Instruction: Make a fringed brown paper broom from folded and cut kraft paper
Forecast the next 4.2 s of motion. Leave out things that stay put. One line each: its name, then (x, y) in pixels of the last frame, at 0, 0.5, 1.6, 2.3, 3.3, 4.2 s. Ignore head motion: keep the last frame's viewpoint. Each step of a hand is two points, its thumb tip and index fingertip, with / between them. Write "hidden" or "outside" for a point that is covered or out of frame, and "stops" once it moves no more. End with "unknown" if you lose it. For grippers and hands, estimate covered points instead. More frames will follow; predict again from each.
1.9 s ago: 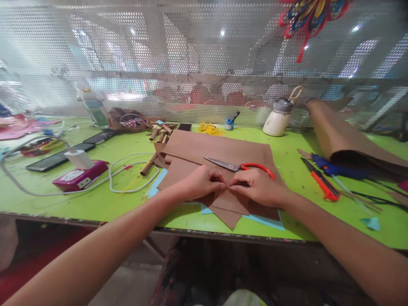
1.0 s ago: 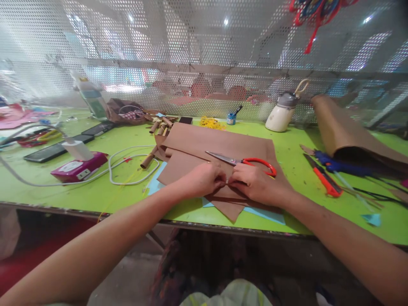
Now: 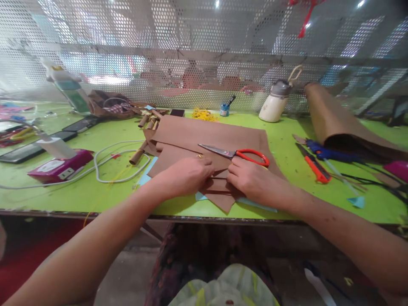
small pleated brown kraft paper piece: (219, 183) (221, 182) (218, 180) (222, 179) (226, 175) (223, 186)
left hand: (209, 180)/(208, 181) (220, 166)/(210, 176) (219, 172)/(210, 180) (216, 173)/(210, 178) (215, 172)/(215, 173) (222, 177)/(219, 178)
right hand: (233, 181)/(236, 186) (234, 172)/(237, 180) (231, 171)/(223, 162) (232, 165)/(232, 173) (240, 160)/(226, 151) (227, 177)/(222, 179)

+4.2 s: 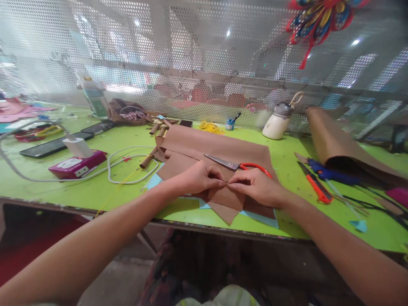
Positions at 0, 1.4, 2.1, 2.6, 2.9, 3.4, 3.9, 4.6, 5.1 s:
small pleated brown kraft paper piece: (227, 196) (223, 194) (219, 191) (219, 193) (220, 191) (224, 192) (226, 190) (229, 184) (238, 194)
left hand: (227, 187)/(223, 188) (209, 190)/(209, 195) (227, 182)/(213, 193) (229, 183)/(220, 196) (230, 183)/(217, 193) (226, 186)/(217, 194) (224, 186)/(215, 192) (225, 180)/(219, 186) (233, 196)/(231, 204)
right hand: (231, 188)/(226, 189) (236, 193)/(236, 197) (235, 189)/(235, 192) (235, 187)/(230, 187) (237, 183)/(228, 169) (232, 180)/(233, 187) (233, 179)/(234, 185) (239, 169)/(236, 175) (246, 195)/(239, 192)

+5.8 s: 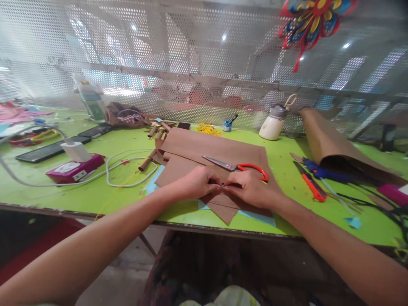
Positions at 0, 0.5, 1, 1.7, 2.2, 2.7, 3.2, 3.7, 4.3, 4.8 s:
small pleated brown kraft paper piece: (223, 196) (223, 193) (224, 189) (220, 184) (217, 193) (220, 192) (225, 185) (225, 186) (228, 185) (231, 196)
left hand: (220, 189)/(218, 192) (215, 188)/(216, 191) (212, 191)/(211, 193) (222, 171)/(219, 179) (226, 183)/(210, 193) (226, 185)/(218, 193) (225, 185)/(223, 192) (228, 184)/(220, 195) (231, 181)/(221, 194) (230, 189)/(225, 203)
right hand: (226, 189)/(225, 190) (229, 190)/(228, 196) (236, 195)/(238, 198) (237, 190)/(239, 196) (233, 187)/(232, 192) (231, 182)/(227, 178) (234, 176)/(231, 180) (234, 174)/(230, 178) (233, 172)/(234, 181) (242, 192)/(230, 189)

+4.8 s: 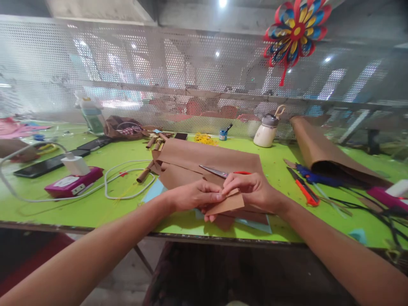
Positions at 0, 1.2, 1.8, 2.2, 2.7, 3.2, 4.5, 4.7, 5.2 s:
small pleated brown kraft paper piece: (226, 204) (219, 202) (221, 203) (223, 201) (224, 197) (223, 197) (212, 202) (212, 199) (219, 197)
left hand: (225, 198)/(222, 212) (210, 198)/(210, 203) (218, 201)/(215, 204) (218, 201)/(216, 205) (217, 200)/(215, 200) (213, 201)/(215, 202) (223, 194)/(219, 208) (223, 192)/(214, 206) (224, 194)/(221, 203)
right hand: (236, 200)/(225, 197) (226, 197)/(224, 199) (227, 201)/(226, 205) (232, 204)/(234, 208) (235, 203)/(238, 206) (235, 205)/(238, 207) (228, 195)/(229, 203) (229, 192)/(224, 195) (224, 187)/(227, 195)

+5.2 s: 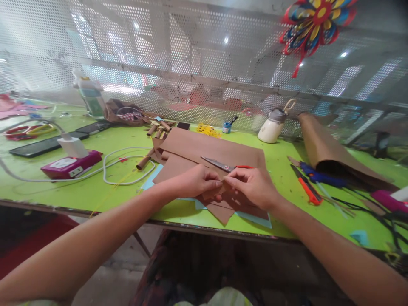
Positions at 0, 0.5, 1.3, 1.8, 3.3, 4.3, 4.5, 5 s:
small pleated brown kraft paper piece: (220, 189) (219, 189) (224, 182) (237, 194) (218, 193) (222, 192) stops
left hand: (226, 186)/(221, 195) (224, 186)/(221, 195) (219, 182)/(209, 192) (224, 193)/(221, 207) (213, 192)/(215, 194) (204, 195)/(209, 201) (205, 197)/(211, 200) (225, 185)/(214, 201)
right hand: (226, 179)/(228, 187) (224, 183)/(226, 187) (235, 172)/(234, 177) (240, 199)/(229, 190) (224, 193)/(222, 197) (233, 200)/(236, 203) (234, 198)/(235, 203) (232, 188)/(235, 196)

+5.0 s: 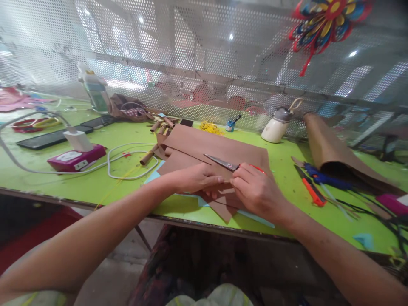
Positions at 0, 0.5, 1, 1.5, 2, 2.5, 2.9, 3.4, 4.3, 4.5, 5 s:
small pleated brown kraft paper piece: (223, 187) (226, 180) (228, 182) (228, 179) (235, 186) (224, 182) (223, 186) (224, 189) (226, 189) stops
left hand: (229, 182)/(217, 198) (231, 180)/(221, 193) (229, 181)/(220, 191) (229, 179)/(215, 189) (230, 186)/(227, 201) (228, 175)/(227, 179) (217, 186)/(215, 187) (221, 190)/(221, 193) (212, 192)/(215, 197) (213, 193)/(218, 197) (224, 185)/(215, 193)
right hand: (236, 185)/(238, 193) (233, 177)/(230, 175) (234, 175)/(237, 182) (238, 171)/(240, 178) (241, 190)/(232, 184) (231, 186)/(226, 190) (228, 191)/(225, 192) (227, 191)/(223, 193) (236, 197)/(240, 200) (238, 198)/(242, 201) (237, 192)/(240, 197)

